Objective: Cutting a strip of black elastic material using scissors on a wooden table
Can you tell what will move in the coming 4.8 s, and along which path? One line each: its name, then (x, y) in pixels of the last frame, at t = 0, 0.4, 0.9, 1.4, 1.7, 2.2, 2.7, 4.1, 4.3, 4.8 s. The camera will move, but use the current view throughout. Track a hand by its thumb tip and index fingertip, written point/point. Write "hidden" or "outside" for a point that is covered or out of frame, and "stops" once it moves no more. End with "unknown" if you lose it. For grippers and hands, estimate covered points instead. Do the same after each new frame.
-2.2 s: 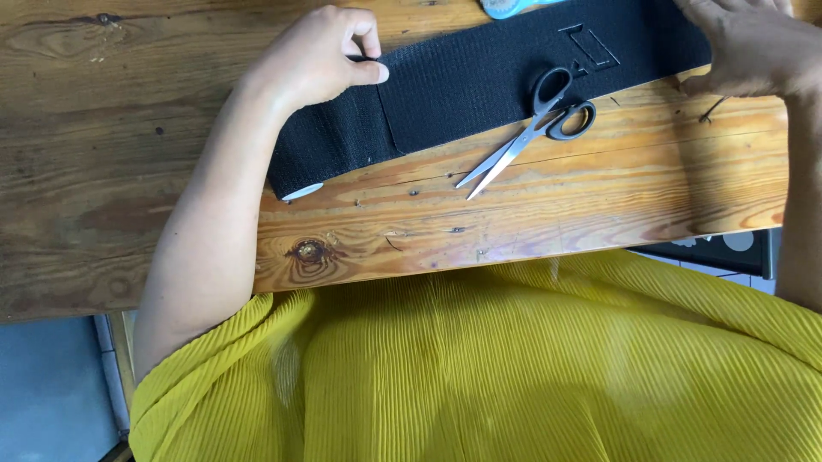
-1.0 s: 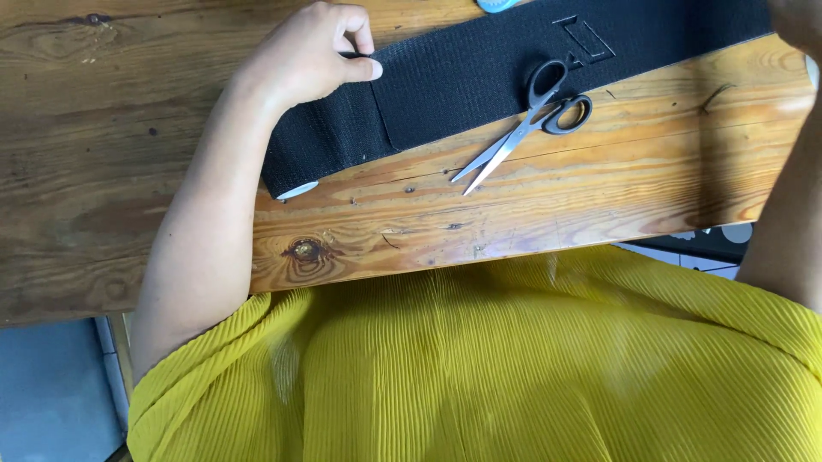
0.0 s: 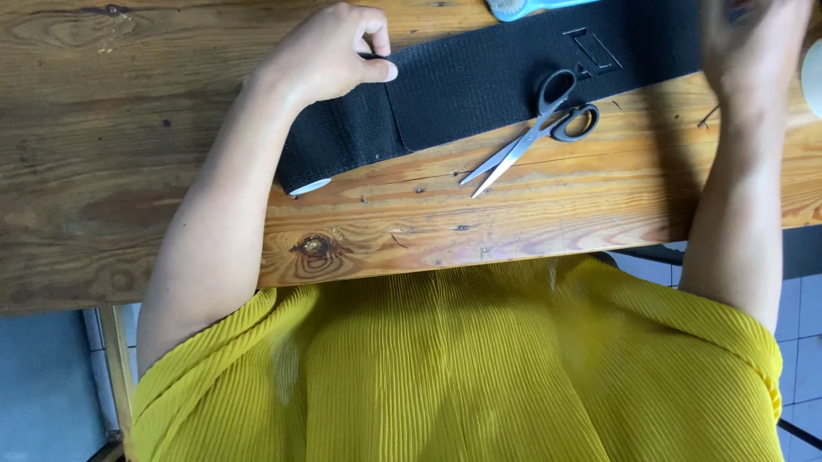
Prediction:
black-handled scissors: (533, 133) (533, 133) (533, 131) (521, 130) (514, 139) (513, 169) (503, 166) (497, 173) stops
small blue brush: (537, 4) (537, 4) (537, 4) (537, 4) (537, 4) (537, 4) (537, 4) (537, 4) outside outside
left hand: (394, 74)/(381, 65) (395, 71)/(382, 60) (396, 68)/(383, 58) (393, 73)/(381, 60) (394, 73)/(381, 60) (393, 71)/(379, 63) (386, 68)/(382, 59) (371, 68)/(358, 62) stops
right hand: outside/(729, 3) (610, 96)/(574, 79) (589, 93)/(550, 59) (573, 102)/(560, 62) (561, 122)/(542, 89) (549, 176)/(549, 141) (521, 177)/(537, 132) (560, 17)/outside outside outside

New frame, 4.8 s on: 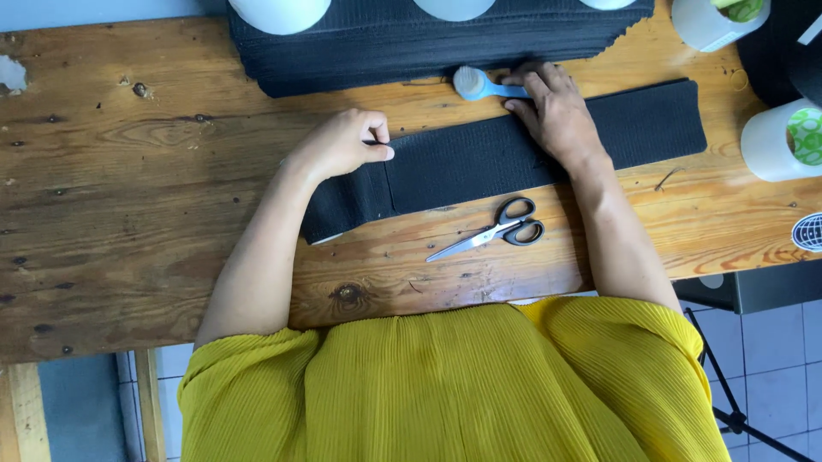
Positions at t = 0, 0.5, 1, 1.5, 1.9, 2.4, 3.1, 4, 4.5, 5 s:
black elastic strip with logo: (503, 154) (505, 155) (496, 151) (501, 150) (500, 153) (501, 152) (502, 154) (506, 150) (504, 150) (477, 150)
left hand: (391, 155)/(381, 151) (387, 154)/(379, 150) (377, 153)/(369, 149) (376, 154)/(366, 149) (376, 156)/(366, 152) (376, 158)/(367, 153) (379, 156)/(369, 152) (381, 151)/(371, 142) (379, 154)/(370, 144) (346, 145)/(337, 138)
right hand: (508, 103)/(507, 80) (713, 88)/(715, 89) (689, 80)/(700, 86) (692, 81)/(687, 88) (692, 85)/(689, 90) (696, 82)/(689, 87) (702, 80)/(696, 87) (708, 80)/(706, 83) (703, 80)/(701, 83) (673, 77)/(679, 82)

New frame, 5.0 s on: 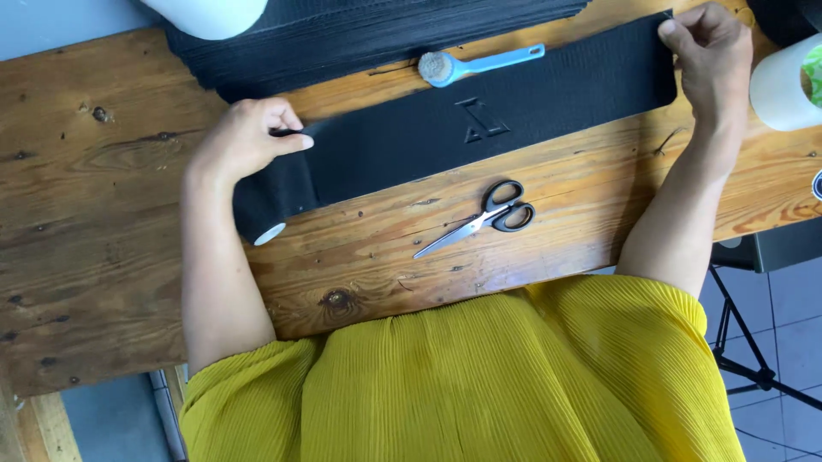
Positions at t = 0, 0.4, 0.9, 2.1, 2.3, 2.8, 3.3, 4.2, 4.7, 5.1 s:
black elastic strip with logo: (452, 131) (438, 132) (434, 129) (407, 149) stops
left hand: (310, 143)/(300, 137) (294, 142)/(285, 138) (291, 141)/(281, 137) (262, 148)/(257, 141) stops
right hand: (663, 22)/(671, 27) (649, 33)/(658, 41) (651, 34)/(662, 36) (604, 74)/(615, 78) (605, 79)/(615, 81) (613, 79)/(622, 81) (611, 90)/(618, 99) (610, 85)/(617, 100) stops

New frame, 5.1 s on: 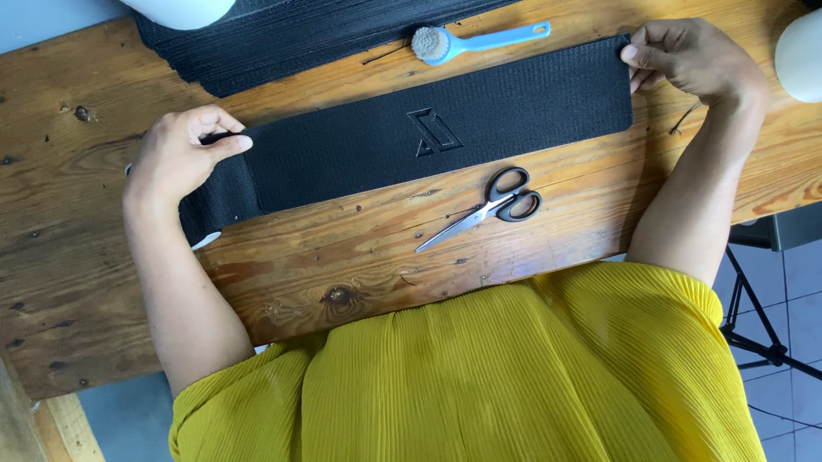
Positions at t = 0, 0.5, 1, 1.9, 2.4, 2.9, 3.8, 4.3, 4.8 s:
right hand: (621, 52)/(631, 69) (621, 49)/(631, 67) (618, 43)/(632, 59) (623, 41)/(636, 54) (619, 47)/(629, 59) (621, 51)/(635, 61) (616, 71)/(624, 78) stops

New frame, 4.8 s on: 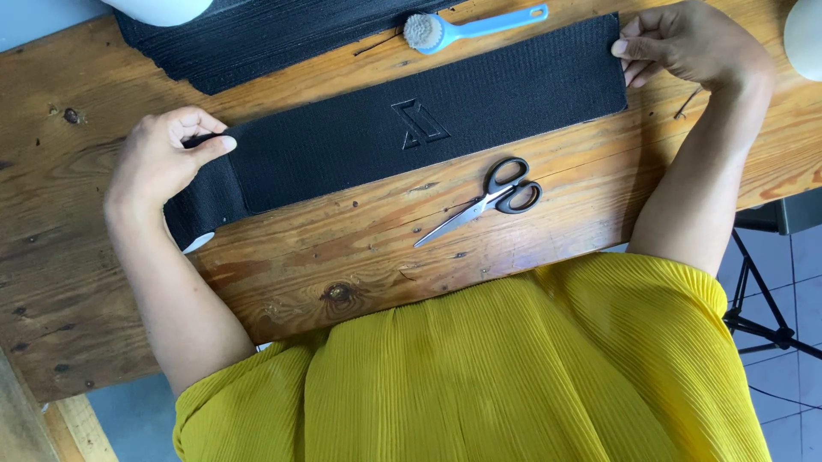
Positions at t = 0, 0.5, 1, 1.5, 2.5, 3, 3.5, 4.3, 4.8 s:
black elastic strip with logo: (392, 131) (392, 133) (393, 133) (393, 133) (391, 134) (392, 128) (408, 127) (431, 119) (437, 112)
left hand: (231, 143)/(229, 135) (232, 144)/(229, 136) (231, 143)/(229, 137) (231, 144)/(229, 137) (231, 145)/(227, 135) (230, 143)/(226, 135) (256, 142)/(253, 135) (287, 140)/(282, 134) (292, 138)/(282, 135)
right hand: (612, 49)/(623, 59) (612, 54)/(624, 62) (617, 54)/(630, 58) (615, 51)/(629, 56) (612, 56)/(626, 62) (619, 46)/(627, 51) (642, 33)/(646, 37) (669, 11)/(677, 7) (678, 3)/outside

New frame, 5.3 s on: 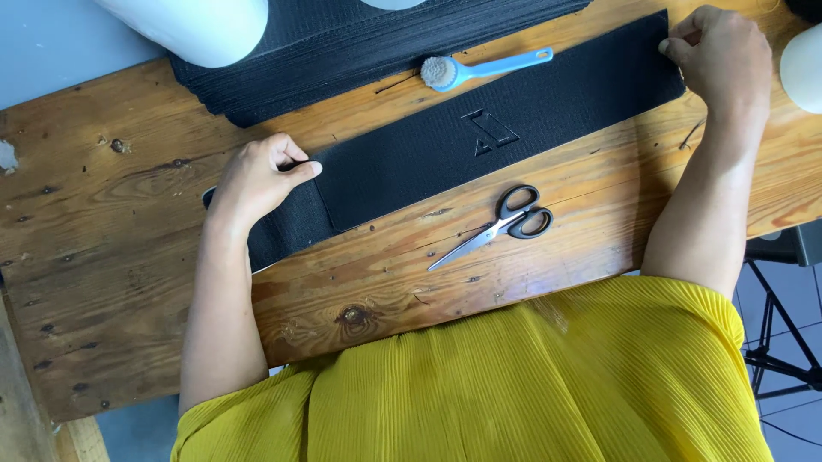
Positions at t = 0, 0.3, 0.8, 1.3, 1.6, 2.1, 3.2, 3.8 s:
black elastic strip with logo: (452, 146) (454, 147) (456, 146) (466, 146) (464, 148) (462, 146) (480, 139) (478, 140)
left hand: (318, 168)/(304, 168) (319, 170)/(306, 169) (324, 172)/(314, 177) (338, 174)/(324, 178) (335, 174)/(324, 177) (335, 173)/(325, 178) (348, 169)/(340, 163) (347, 171)/(344, 152)
right hand: (667, 46)/(674, 42) (668, 43)/(675, 37) (668, 36)/(678, 29) (682, 32)/(686, 26) (676, 32)/(688, 24) (677, 32)/(684, 23) (704, 11)/(713, 23) (706, 14)/(712, 28)

